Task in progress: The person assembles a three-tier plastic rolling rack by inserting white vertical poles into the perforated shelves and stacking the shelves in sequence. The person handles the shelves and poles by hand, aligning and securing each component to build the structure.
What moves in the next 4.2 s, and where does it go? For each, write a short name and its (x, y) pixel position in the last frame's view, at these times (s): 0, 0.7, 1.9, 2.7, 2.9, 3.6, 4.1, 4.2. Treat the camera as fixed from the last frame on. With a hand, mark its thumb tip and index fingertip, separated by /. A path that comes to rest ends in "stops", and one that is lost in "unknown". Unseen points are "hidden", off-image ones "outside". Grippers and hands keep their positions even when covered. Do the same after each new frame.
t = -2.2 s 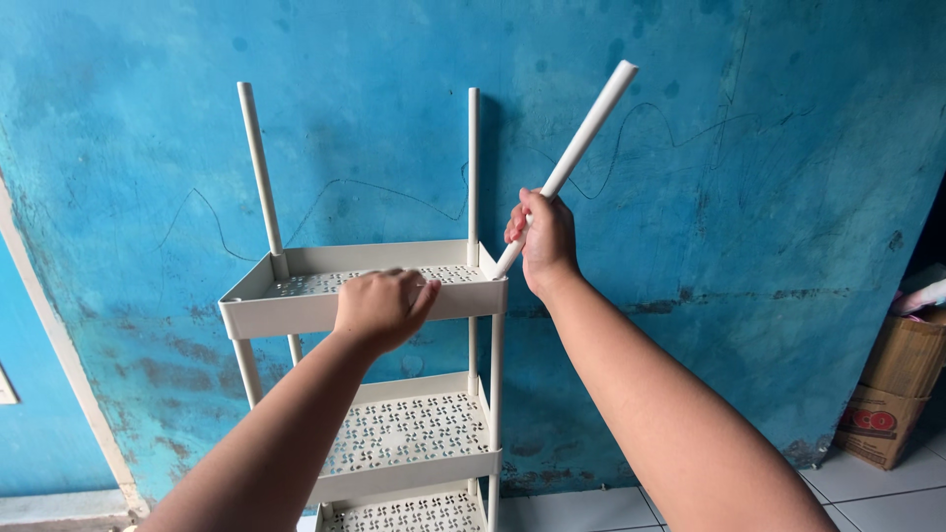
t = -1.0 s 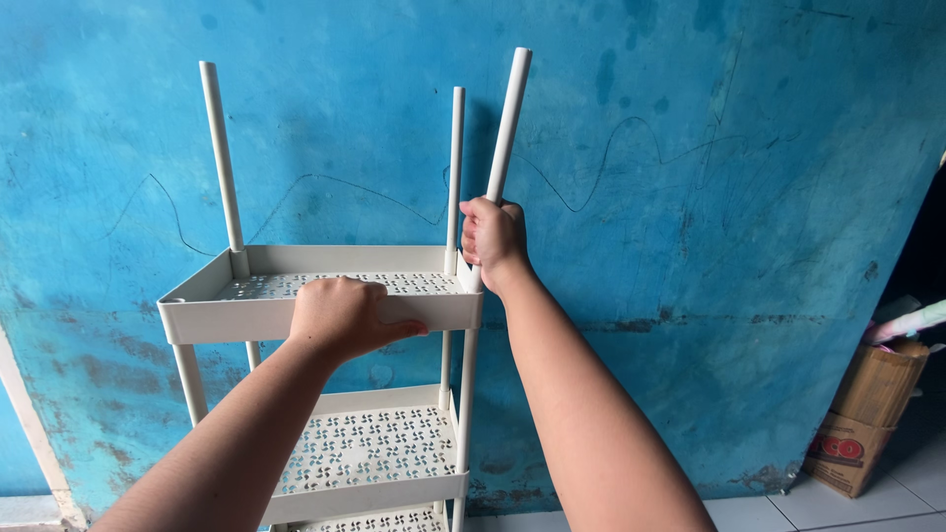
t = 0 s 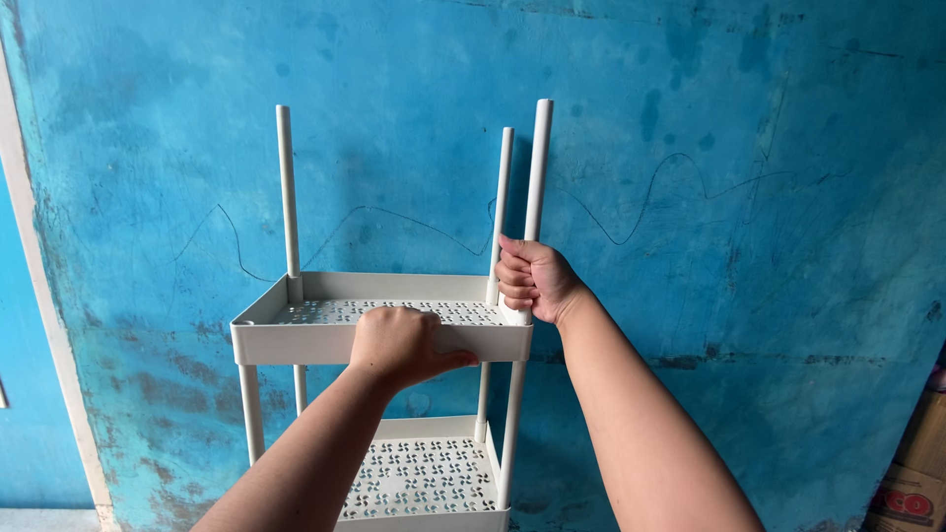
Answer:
left hand: (474, 371)/(422, 346) (475, 370)/(422, 343) (467, 366)/(433, 310) outside outside outside outside outside
right hand: (499, 227)/(533, 265) (503, 239)/(520, 268) (497, 325)/(538, 299) (213, 515)/(220, 475) outside outside outside outside

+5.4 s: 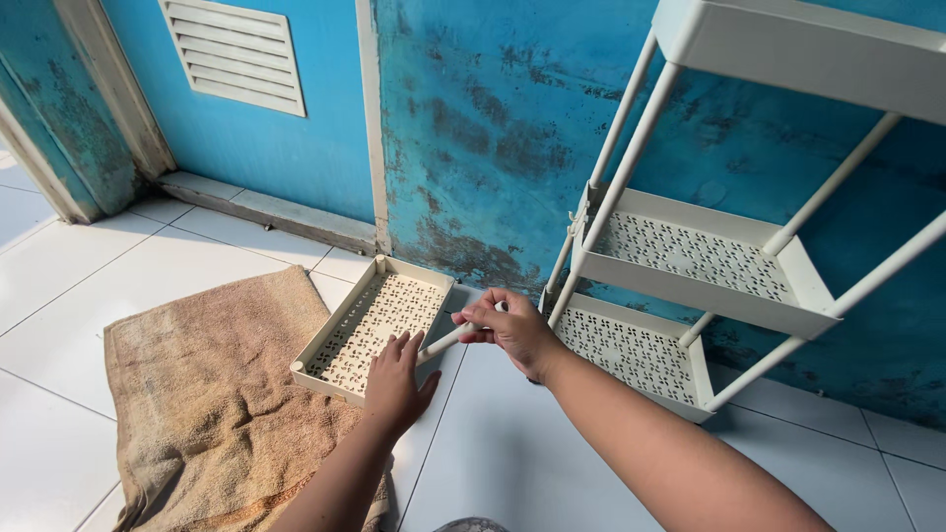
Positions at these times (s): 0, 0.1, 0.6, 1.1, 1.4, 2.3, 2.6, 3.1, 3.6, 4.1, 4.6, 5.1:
white plastic pole: (460, 332) (484, 317) (654, 257) (780, 206) outside outside outside outside outside outside outside outside
left hand: (436, 375)/(419, 336) (452, 354)/(439, 332) (551, 275)/(541, 263) (721, 183)/(735, 150) (816, 11)/outside outside/(688, 2) (667, 8)/(685, 12) outside outside outside outside (610, 50)/(587, 22)
right hand: (470, 309)/(488, 316) (498, 289)/(515, 296) (649, 249)/(651, 235) (741, 242)/(742, 225) (883, 89)/(866, 128) outside outside outside outside outside outside outside

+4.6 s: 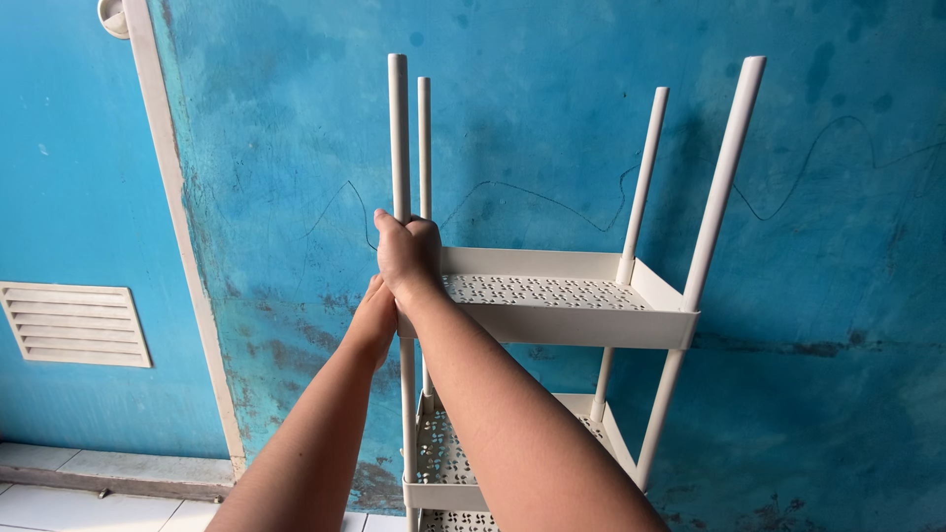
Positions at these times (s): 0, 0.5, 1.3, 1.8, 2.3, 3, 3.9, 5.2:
white perforated shelf tray: outside outside outside outside outside outside outside (653, 55)
left hand: (401, 271)/(413, 266) (350, 328)/(339, 303) outside/(77, 525) outside outside outside outside (435, 21)/(461, 37)
right hand: (382, 213)/(387, 247) (361, 276)/(412, 225) (222, 472)/(247, 420) outside outside outside (290, 289)/(375, 238) outside/(945, 6)

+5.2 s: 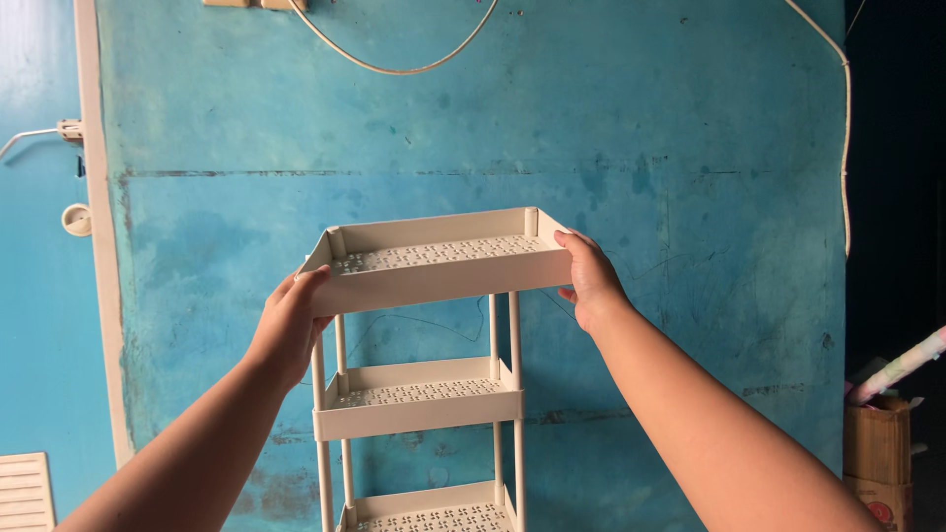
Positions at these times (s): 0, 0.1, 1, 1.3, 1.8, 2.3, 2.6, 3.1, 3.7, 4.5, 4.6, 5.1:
white perforated shelf tray: (439, 260) (436, 254) (412, 211) (413, 220) (414, 234) (413, 237) (413, 236) (409, 239) (386, 238) (371, 236) (370, 237) (348, 233)
white tiered rolling rack: (420, 436) (420, 436) (420, 436) (420, 436) (420, 436) (420, 436) (420, 436) (420, 436) (399, 401) (403, 412) (401, 411) (361, 426)
left hand: (319, 268)/(337, 263) (323, 262)/(335, 253) (309, 206)/(315, 207) (316, 210)/(322, 215) (315, 228)/(324, 237) (302, 215)/(314, 244) (308, 219)/(316, 259) (302, 224)/(313, 256) (275, 229)/(252, 254) (444, 209)/(413, 220) (438, 208)/(407, 220) (341, 204)/(340, 219)
right hand: (561, 235)/(561, 231) (557, 232)/(556, 226) (527, 186)/(522, 199) (521, 197)/(502, 210) (516, 204)/(498, 223) (511, 211)/(492, 239) (509, 211)/(504, 247) (510, 213)/(502, 247) (488, 206)/(471, 242) (484, 236)/(479, 253) (495, 243)/(495, 256) (492, 247)/(480, 262)

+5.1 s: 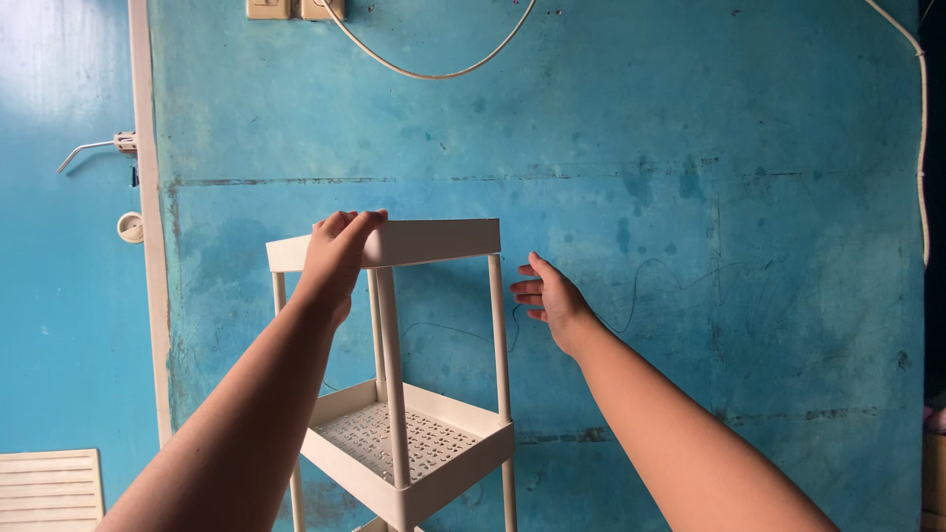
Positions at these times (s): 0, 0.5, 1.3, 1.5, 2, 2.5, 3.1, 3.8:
white perforated shelf tray: (384, 242) (377, 242) (399, 244) (407, 246) (375, 243) (439, 237) (483, 237) (486, 240)
white tiered rolling rack: (396, 446) (389, 451) (402, 445) (412, 451) (403, 463) (453, 462) (486, 477) (488, 482)
left hand: (378, 213)/(376, 227) (335, 215)/(340, 235) (339, 214)/(352, 234) (325, 213)/(345, 227) (416, 218)/(406, 210) (369, 224)/(353, 213) (397, 225)/(372, 218) (392, 230)/(366, 225)
right hand: (532, 257)/(519, 272) (494, 203)/(464, 270) (490, 217)/(485, 265) (491, 215)/(482, 266) (438, 225)/(409, 256) (562, 274)/(569, 274) (652, 206)/(606, 255) (632, 197)/(617, 265)

